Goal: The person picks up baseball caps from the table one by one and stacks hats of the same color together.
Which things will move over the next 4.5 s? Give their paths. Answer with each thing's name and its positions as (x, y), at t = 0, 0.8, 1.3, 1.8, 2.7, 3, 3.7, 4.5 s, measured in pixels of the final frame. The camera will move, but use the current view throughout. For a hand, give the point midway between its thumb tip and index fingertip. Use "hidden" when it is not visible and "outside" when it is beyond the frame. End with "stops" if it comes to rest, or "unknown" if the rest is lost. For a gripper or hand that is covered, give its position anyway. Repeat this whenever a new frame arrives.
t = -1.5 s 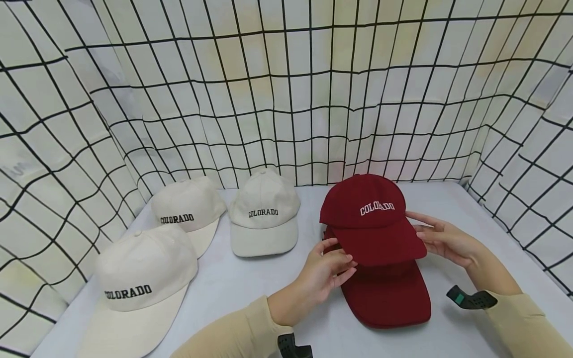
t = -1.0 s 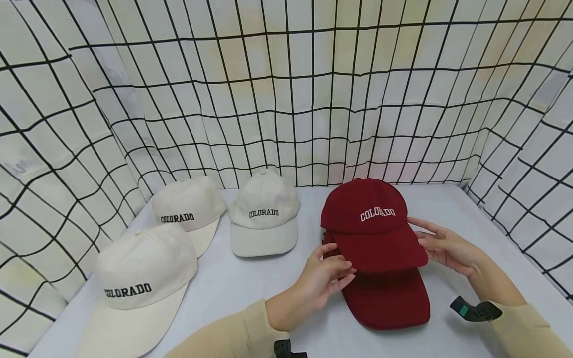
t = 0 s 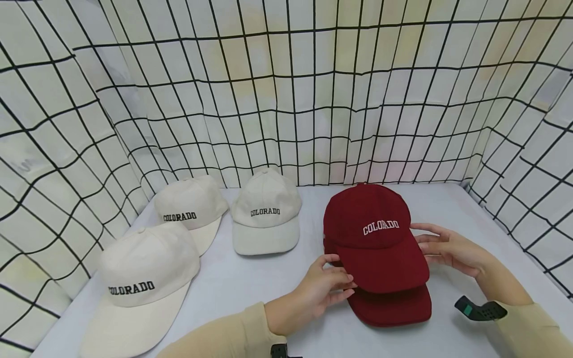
dark red Colorado baseball cap: (374, 236) (374, 236) (377, 245) (378, 252) (378, 255) (378, 254) stops
left hand: (334, 264) (317, 232) (319, 237) (321, 243) (323, 242) (324, 240) (316, 237) (247, 206)
right hand: (404, 234) (399, 229) (402, 243) (402, 250) (403, 258) (404, 258) (412, 241) (378, 204)

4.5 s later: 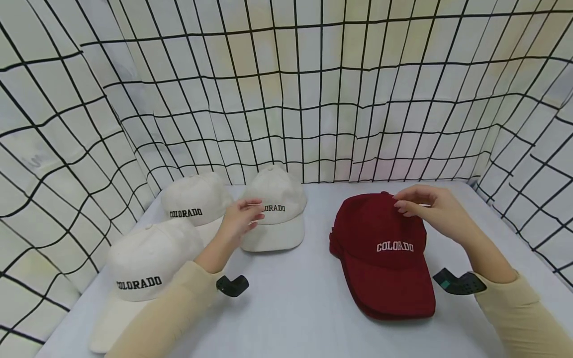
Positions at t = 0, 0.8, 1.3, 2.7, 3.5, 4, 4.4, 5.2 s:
white Colorado baseball cap: (274, 208) (274, 208) (274, 208) (269, 209) (266, 210) (263, 213) (263, 219) (264, 235)
left hand: (252, 203) (225, 200) (228, 205) (225, 211) (220, 208) (220, 212) (220, 216) (218, 228)
right hand: (385, 202) (306, 200) (279, 205) (287, 213) (285, 209) (284, 216) (285, 224) (292, 243)

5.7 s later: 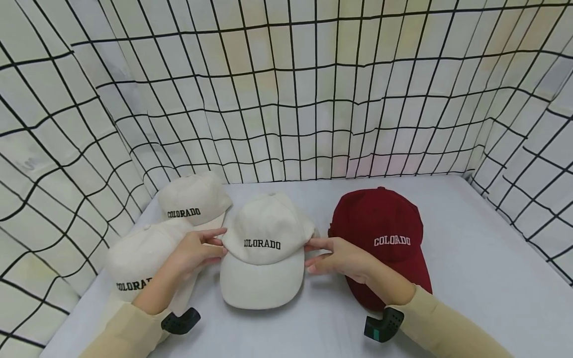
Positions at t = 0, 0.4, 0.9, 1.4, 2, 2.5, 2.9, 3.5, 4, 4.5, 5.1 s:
white Colorado baseball cap: (264, 248) (264, 261) stops
left hand: (216, 240) (215, 249) (216, 257) (218, 259) (216, 260) (202, 243) (172, 221) (111, 220) (101, 232) (94, 241) (90, 255)
right hand: (295, 254) (295, 269) (293, 276) (294, 278) (295, 275) (301, 256) (280, 251) (244, 251) (213, 278) (196, 288) (187, 293)

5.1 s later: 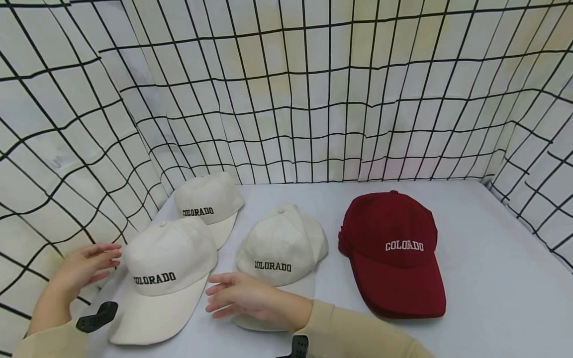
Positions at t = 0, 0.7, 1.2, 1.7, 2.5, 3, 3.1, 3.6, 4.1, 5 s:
white Colorado baseball cap: (164, 278) (164, 278) (164, 278) (160, 278) (158, 273) (160, 258) (159, 257) (163, 246) (169, 235) (202, 209)
left hand: (110, 249) (117, 272) (119, 281) (121, 279) (118, 271) (124, 261) (124, 260) (120, 249) (126, 238) (157, 215)
right hand: (199, 289) (196, 292) (194, 288) (190, 287) (187, 273) (190, 260) (190, 259) (196, 248) (206, 239) (237, 213)

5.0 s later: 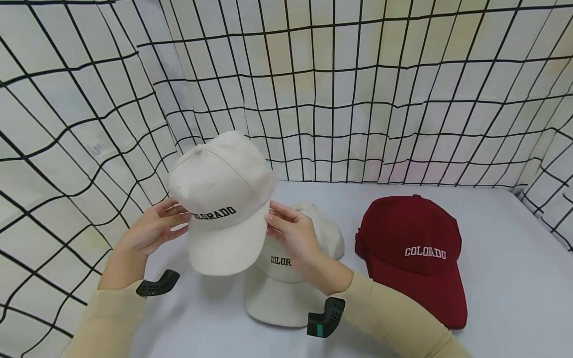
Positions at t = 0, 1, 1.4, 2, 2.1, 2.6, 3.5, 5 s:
white Colorado baseball cap: (223, 203) (259, 182) (273, 182) (288, 191) (290, 194) (294, 201) (298, 205) (302, 227)
left hand: (181, 206) (212, 188) (223, 189) (239, 196) (241, 197) (244, 200) (251, 207) (257, 222)
right hand: (257, 209) (295, 189) (308, 190) (319, 200) (320, 204) (322, 214) (324, 223) (326, 246)

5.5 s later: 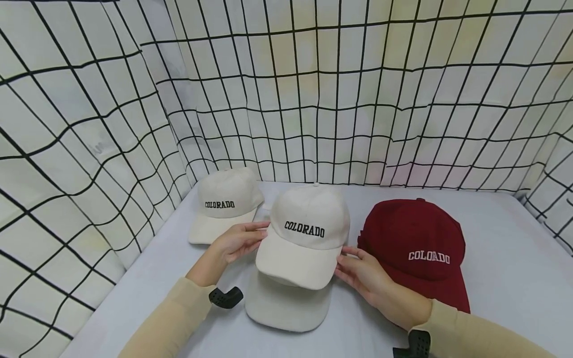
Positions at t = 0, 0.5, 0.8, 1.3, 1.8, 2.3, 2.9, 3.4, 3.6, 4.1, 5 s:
white Colorado baseball cap: (304, 235) (302, 242) (300, 250) (300, 253) (299, 255) (302, 249) stops
left hand: (257, 228) (257, 236) (257, 241) (256, 243) (257, 244) (257, 244) (232, 210) (199, 189) (191, 190) (182, 202) (187, 206)
right hand: (328, 252) (327, 260) (325, 266) (325, 268) (325, 268) (334, 262) (290, 245) (230, 239) (220, 233) (226, 225) (232, 222)

